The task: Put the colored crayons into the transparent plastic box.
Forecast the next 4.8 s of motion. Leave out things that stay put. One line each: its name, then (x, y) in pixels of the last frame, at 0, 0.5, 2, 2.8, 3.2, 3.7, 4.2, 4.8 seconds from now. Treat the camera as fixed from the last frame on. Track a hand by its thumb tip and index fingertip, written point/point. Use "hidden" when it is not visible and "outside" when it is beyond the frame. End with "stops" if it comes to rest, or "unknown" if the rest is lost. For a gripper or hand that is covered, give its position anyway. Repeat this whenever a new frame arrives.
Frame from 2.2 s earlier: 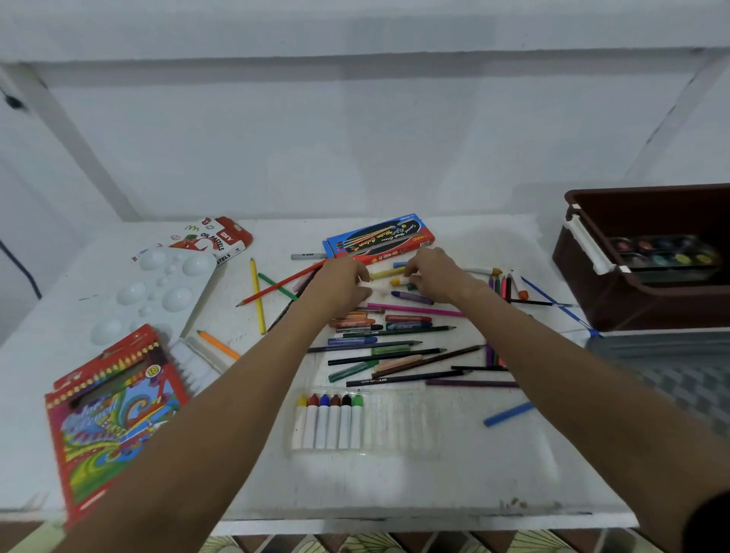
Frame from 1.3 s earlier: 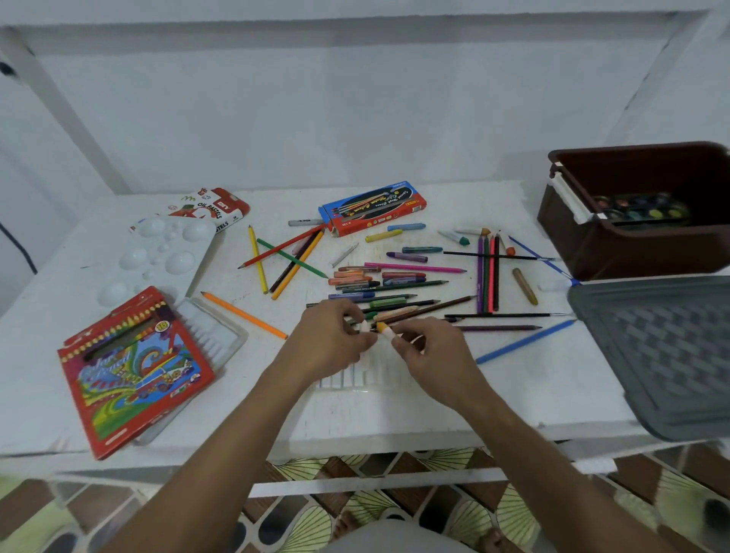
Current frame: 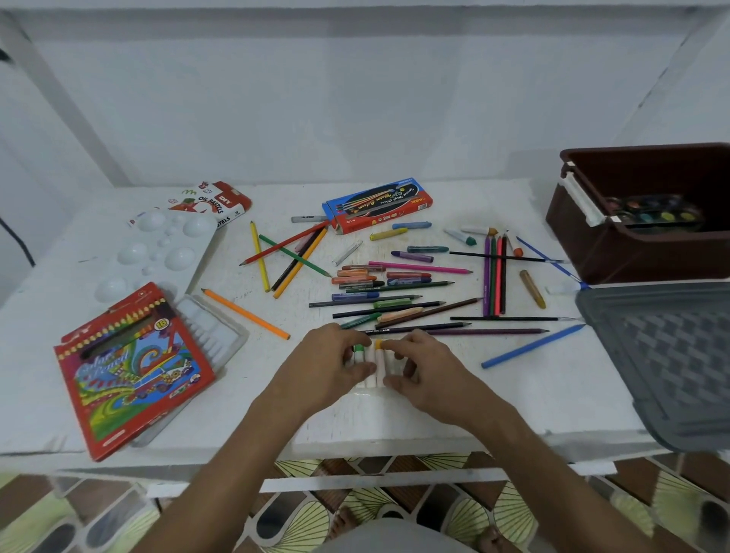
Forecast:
white tube with dark green cap: (461, 237) (461, 237) (457, 223) (393, 339) (392, 363) stops
white tube with ochre cap: (479, 230) (479, 230) (481, 224) (409, 342) (403, 363) stops
left hand: (380, 357)/(375, 333) (381, 359)/(375, 333) (455, 221)/(451, 219) (398, 344)/(394, 329) (396, 346)/(392, 337) (398, 359)/(400, 339) (398, 362)/(395, 338) (402, 347)/(403, 332)
right hand: (381, 369)/(373, 331) (378, 368)/(372, 334) (488, 221)/(482, 215) (401, 346)/(406, 337) (408, 348)/(404, 331) (402, 363)/(397, 335) (403, 365)/(401, 337) (458, 341)/(450, 325)

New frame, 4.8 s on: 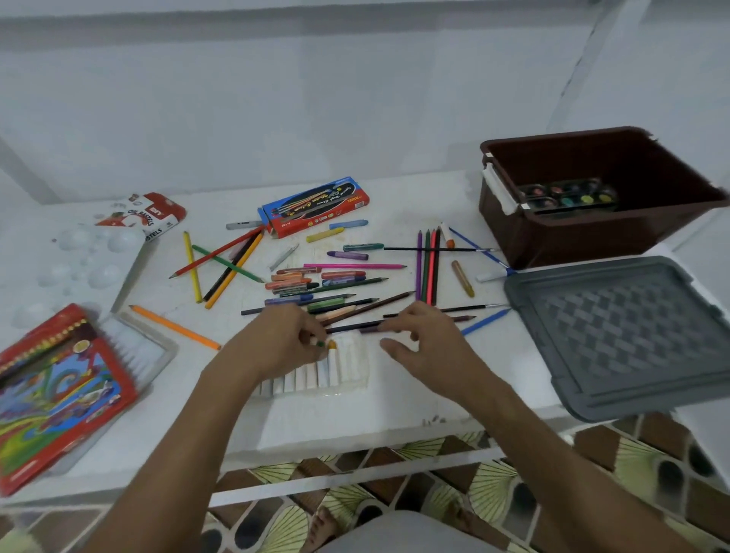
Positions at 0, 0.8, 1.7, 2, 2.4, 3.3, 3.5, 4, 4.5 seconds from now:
white tube with red-orange cap: (447, 236) (447, 236) (447, 236) (448, 235) (449, 237) (356, 279) (332, 329) (344, 360) (343, 362)
white tube with blue cap: (493, 275) (493, 275) hidden hidden hidden (417, 294) (364, 330) (354, 355) (355, 360)
left hand: (329, 348)/(332, 332) (329, 353)/(329, 339) (420, 264)/(424, 254) (435, 230)/(458, 223) (441, 239)/(455, 233) (364, 283)/(356, 274) (339, 327)/(336, 314) (347, 338)/(338, 321) (333, 352)/(328, 325)
right hand: (380, 337)/(374, 321) (333, 365)/(329, 338) (478, 284)/(483, 271) (462, 291)/(471, 290) (471, 281)/(479, 292) (399, 300)/(396, 288) (359, 341)/(359, 326) (349, 340)/(350, 317) (347, 354)/(343, 327)

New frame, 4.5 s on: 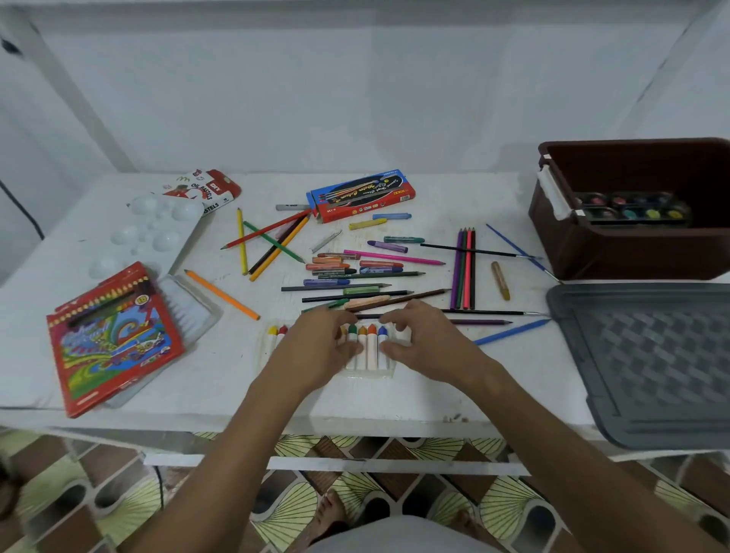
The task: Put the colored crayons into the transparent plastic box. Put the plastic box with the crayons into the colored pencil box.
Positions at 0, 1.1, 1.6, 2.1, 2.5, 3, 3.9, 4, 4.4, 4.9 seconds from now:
blue and red watercolor box: (362, 195) (362, 195) (362, 195) (362, 195) (362, 195) (362, 195) (360, 189) (361, 191) (361, 185) (368, 306)
left hand: (363, 336)/(361, 310) (360, 350)/(361, 323) (358, 351)/(357, 319) (342, 342)/(335, 313) (305, 334)/(292, 313) (207, 296)/(189, 279) (342, 217)/(335, 188) (343, 219)/(336, 188) (338, 222)/(322, 169) (348, 340)/(344, 267)
right hand: (376, 340)/(375, 314) (362, 354)/(359, 324) (363, 357)/(357, 322) (367, 347)/(367, 316) (351, 334)/(349, 305) (325, 276)/(320, 252) (370, 266)/(375, 240) (379, 272)/(384, 244) (368, 264)/(378, 227) (386, 339)/(378, 266)

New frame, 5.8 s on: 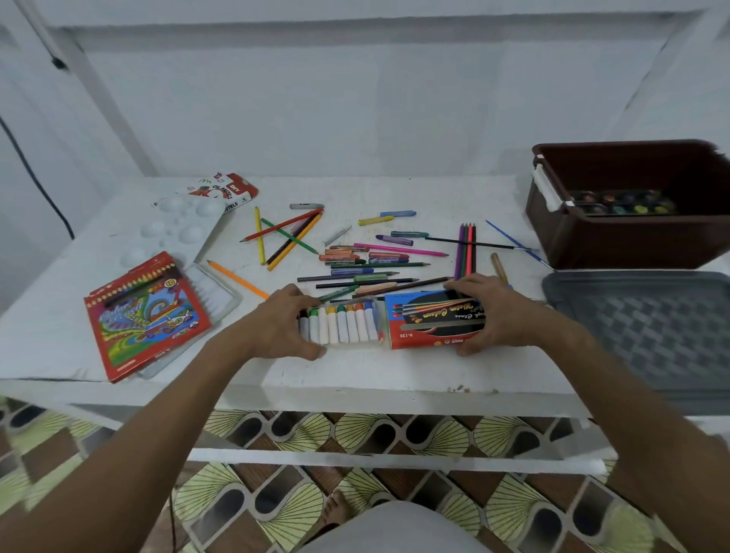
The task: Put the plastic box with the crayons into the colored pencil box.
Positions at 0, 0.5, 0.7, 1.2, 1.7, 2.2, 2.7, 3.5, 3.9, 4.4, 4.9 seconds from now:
clear plastic tray of color tubes: (328, 326) (327, 320) (315, 329) (316, 330) (332, 340) (326, 343) (327, 339) hidden hidden hidden hidden
blue and red watercolor box: (436, 318) (423, 315) (426, 316) (422, 318) (414, 326) (396, 334) (385, 331) (379, 295) (376, 283) stops
left hand: (327, 351)/(322, 300) (323, 346)/(322, 291) (314, 353)/(313, 299) (320, 353)/(317, 304) (333, 360)/(332, 305) (331, 368)/(323, 298) (343, 357)/(320, 307) (320, 282)/(323, 272) (328, 281)/(338, 258) (340, 269)/(349, 252) (335, 263)/(341, 266)
right hand: (454, 351)/(443, 281) (437, 349)/(429, 280) (442, 352)/(431, 283) (436, 354)/(429, 282) (429, 354)/(417, 284) (407, 366)/(402, 296) (392, 361)/(395, 295) (383, 332)/(396, 270) (383, 330)/(389, 265) (375, 329)/(385, 251) (374, 324)/(383, 254)

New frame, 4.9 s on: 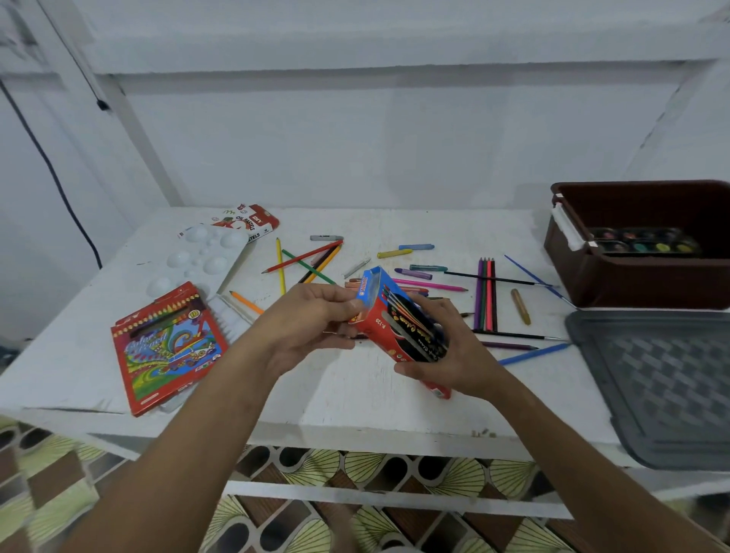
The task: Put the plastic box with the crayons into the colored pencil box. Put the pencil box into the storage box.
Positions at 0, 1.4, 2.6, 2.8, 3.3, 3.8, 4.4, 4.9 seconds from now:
blue and red watercolor box: (404, 328) (408, 325) (388, 306) (388, 304) (409, 260) (637, 198) (654, 241) (630, 268)
left hand: (361, 303)/(366, 305) (366, 282)/(375, 280) (378, 253)/(386, 245) (378, 259)/(381, 251) (395, 197)/(389, 188) (599, 168)/(592, 118) (646, 261)/(639, 211) (633, 271)/(624, 246)
right hand: (398, 364)/(406, 293) (397, 365)/(415, 290) (415, 254)/(410, 242) (414, 262)/(406, 248) (409, 280)/(442, 209) (689, 243)/(687, 160) (721, 249)/(690, 200) (693, 273)/(651, 235)

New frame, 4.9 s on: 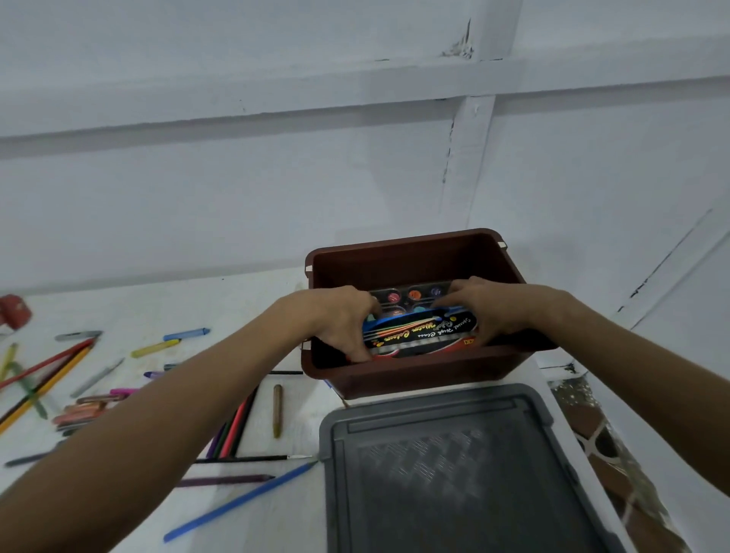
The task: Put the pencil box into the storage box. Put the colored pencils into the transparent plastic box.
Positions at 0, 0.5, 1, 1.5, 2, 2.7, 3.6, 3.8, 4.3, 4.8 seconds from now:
left hand: (377, 361)/(386, 320) (379, 355)/(386, 327) (360, 345)/(379, 335) (360, 313)/(363, 285) outside outside outside outside outside outside
right hand: (459, 345)/(427, 297) (456, 342)/(428, 309) (460, 347)/(431, 327) (390, 325)/(381, 303) (13, 413)/(10, 404) outside outside outside outside outside

